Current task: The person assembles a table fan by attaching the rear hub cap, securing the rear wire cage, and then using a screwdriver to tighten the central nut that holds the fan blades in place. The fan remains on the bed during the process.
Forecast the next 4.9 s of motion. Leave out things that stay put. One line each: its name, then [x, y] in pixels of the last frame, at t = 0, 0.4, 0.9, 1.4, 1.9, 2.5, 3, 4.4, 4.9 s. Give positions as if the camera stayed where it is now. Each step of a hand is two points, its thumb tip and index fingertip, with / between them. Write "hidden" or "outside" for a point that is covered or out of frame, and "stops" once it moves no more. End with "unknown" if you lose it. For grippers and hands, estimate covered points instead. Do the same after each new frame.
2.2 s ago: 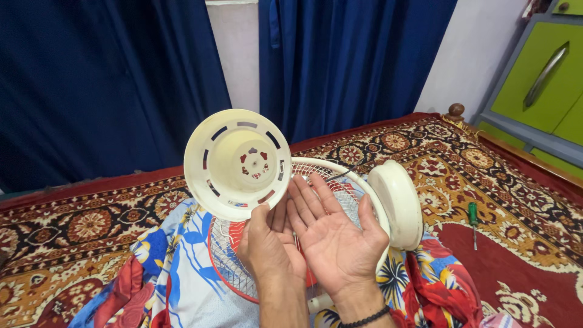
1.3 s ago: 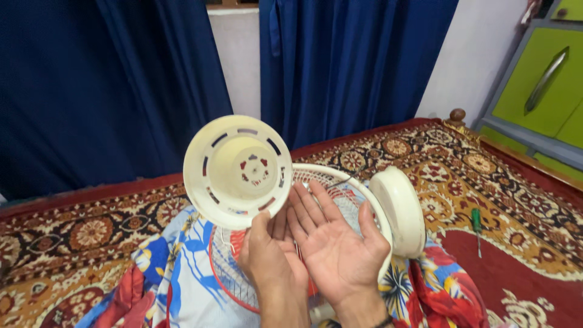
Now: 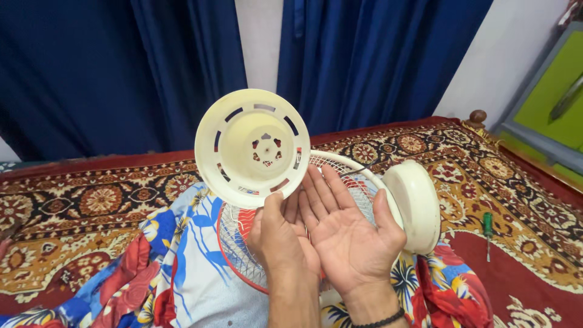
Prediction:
cream plastic motor cover: [252, 149] [256, 146] [297, 133] [463, 128] [526, 176] [513, 212] hidden [526, 230] [526, 230]
left hand: [278, 194]/[281, 183] [281, 190]/[285, 178] [306, 184]/[305, 171] [438, 169]/[432, 157] [499, 195]/[498, 188] [491, 210]/[495, 213] [466, 155]/[506, 159] [252, 157]/[281, 151] [212, 207]/[217, 204]
right hand: [385, 189]/[321, 169] [387, 186]/[323, 164] [379, 175]/[340, 153] [473, 166]/[470, 154] [533, 206]/[534, 202] [524, 238]/[514, 237] outside/[553, 177] [368, 172]/[351, 164] [340, 198]/[331, 192]

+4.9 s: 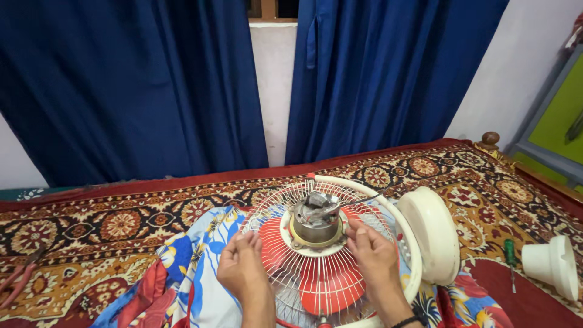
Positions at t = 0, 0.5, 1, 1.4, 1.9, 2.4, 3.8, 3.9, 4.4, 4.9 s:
red and cream table fan: [321, 246] [324, 241] [324, 231] [329, 225] [326, 194] [366, 169] [355, 187] [357, 187] [352, 186] [357, 183]
front wire grille with red hub: hidden hidden hidden hidden hidden [346, 186] [361, 204] [363, 205] [352, 205] [360, 207]
left hand: [238, 234]/[241, 231] [286, 234]/[262, 224] [320, 229]/[293, 219] [328, 193]/[291, 177] [342, 183]/[306, 158] [357, 141]/[301, 95] [365, 118]/[308, 87] [362, 121]/[307, 88] [265, 148]/[255, 159] [253, 137]/[266, 165]
right hand: [359, 228]/[351, 220] [322, 304]/[309, 266] [326, 298]/[323, 269] [321, 269]/[359, 254] [321, 176]/[345, 175] [432, 73]/[433, 108] [415, 103]/[430, 88] [412, 104]/[430, 92] [398, 116]/[433, 92] [427, 108]/[450, 92]

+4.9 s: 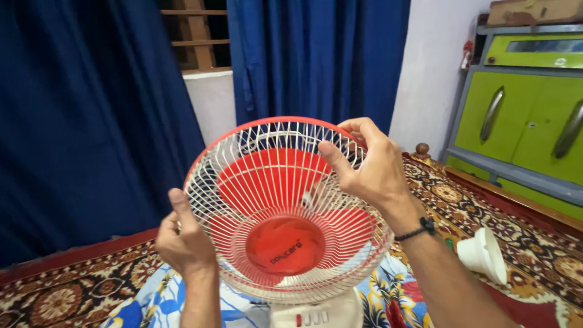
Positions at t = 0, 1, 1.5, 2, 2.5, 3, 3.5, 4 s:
red and cream table fan: [293, 214] [267, 208] [263, 209] [266, 210] [264, 210] [259, 210] [267, 211] [260, 211]
front wire grille with red hub: [286, 241] [266, 228] stops
left hand: [176, 191]/[198, 213] [199, 156]/[178, 168] [191, 158]/[169, 168] [205, 151]/[175, 151] [260, 148]/[216, 135] [260, 144]/[212, 139] [279, 158]/[215, 143] [259, 147]/[234, 170]
right hand: [320, 146]/[341, 128] [303, 145]/[316, 134] [303, 148]/[317, 136] [322, 135]/[318, 144] [297, 127]/[295, 126] [294, 122]/[296, 132] [298, 121]/[301, 127] [297, 123]/[304, 130]

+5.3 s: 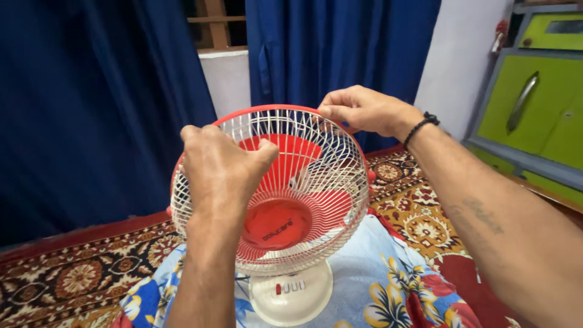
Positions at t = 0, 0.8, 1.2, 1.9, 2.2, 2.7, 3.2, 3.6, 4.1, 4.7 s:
red and cream table fan: [275, 199] [284, 184] [283, 181] [274, 167] [282, 192] [296, 235] [284, 234] [280, 242] stops
front wire grille with red hub: [275, 220] [287, 222] [246, 206] [226, 194] [240, 193] [277, 222] [277, 238] [281, 227] [283, 234] [288, 233]
left hand: [265, 143]/[227, 150] [259, 143]/[230, 148] [216, 131]/[185, 140] [203, 86]/[174, 91] [291, 105]/[260, 102] [330, 184]/[322, 178] [240, 237]/[210, 235] [253, 223]/[226, 221] [255, 241]/[219, 225] [249, 230]/[209, 233]
right hand: [321, 111]/[320, 121] [318, 104]/[318, 112] [312, 115]/[319, 111] [335, 84]/[334, 112] [362, 171]/[350, 194] [375, 244]/[372, 255] [369, 243]/[363, 246] [378, 240]/[373, 235] [366, 269]/[366, 266] [365, 230]/[366, 229]

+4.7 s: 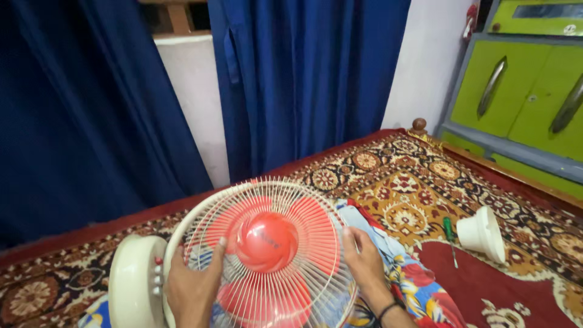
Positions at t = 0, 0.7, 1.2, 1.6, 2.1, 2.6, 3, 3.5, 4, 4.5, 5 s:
front wire grille with red hub: [266, 242] [267, 249] [268, 257] [276, 235] [272, 243] stops
left hand: [222, 244]/[177, 249] [286, 246]/[267, 216] [228, 255]/[171, 257] [234, 226]/[187, 223] [227, 239]/[190, 248] [222, 239]/[190, 252] [227, 241]/[189, 252] [229, 242]/[198, 259] [231, 241]/[205, 253] [232, 242]/[191, 255] [232, 242]/[191, 256]
right hand: [348, 233]/[349, 231] [290, 243]/[285, 219] [346, 237]/[351, 232] [345, 222]/[349, 216] [339, 231]/[354, 225] [337, 238]/[353, 232] stops

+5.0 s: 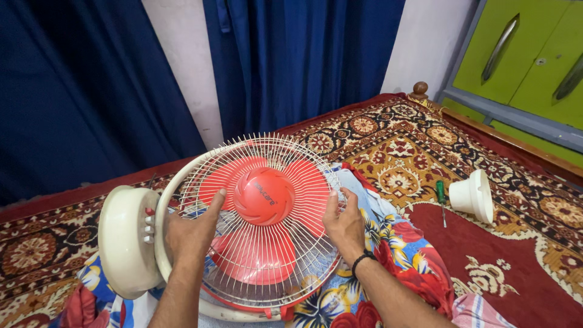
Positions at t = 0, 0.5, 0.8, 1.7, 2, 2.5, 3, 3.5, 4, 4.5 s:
front wire grille with red hub: [263, 199] [264, 198] [261, 196] [267, 191] [264, 191] [262, 192] [261, 190] stops
left hand: [223, 195]/[183, 210] [224, 195]/[187, 211] [222, 190]/[192, 204] [226, 190]/[188, 207] [222, 190]/[171, 208] [226, 191]/[168, 196] [226, 195]/[166, 197] [199, 240]/[177, 234] [298, 309]/[244, 244] [303, 302]/[260, 225]
right hand: [332, 194]/[345, 190] [332, 195]/[345, 191] [330, 192]/[342, 190] [335, 189]/[347, 188] [333, 189]/[344, 186] [335, 194]/[343, 187] [340, 197]/[346, 192] [348, 202]/[346, 187] [304, 291]/[314, 240] [308, 264]/[304, 222]

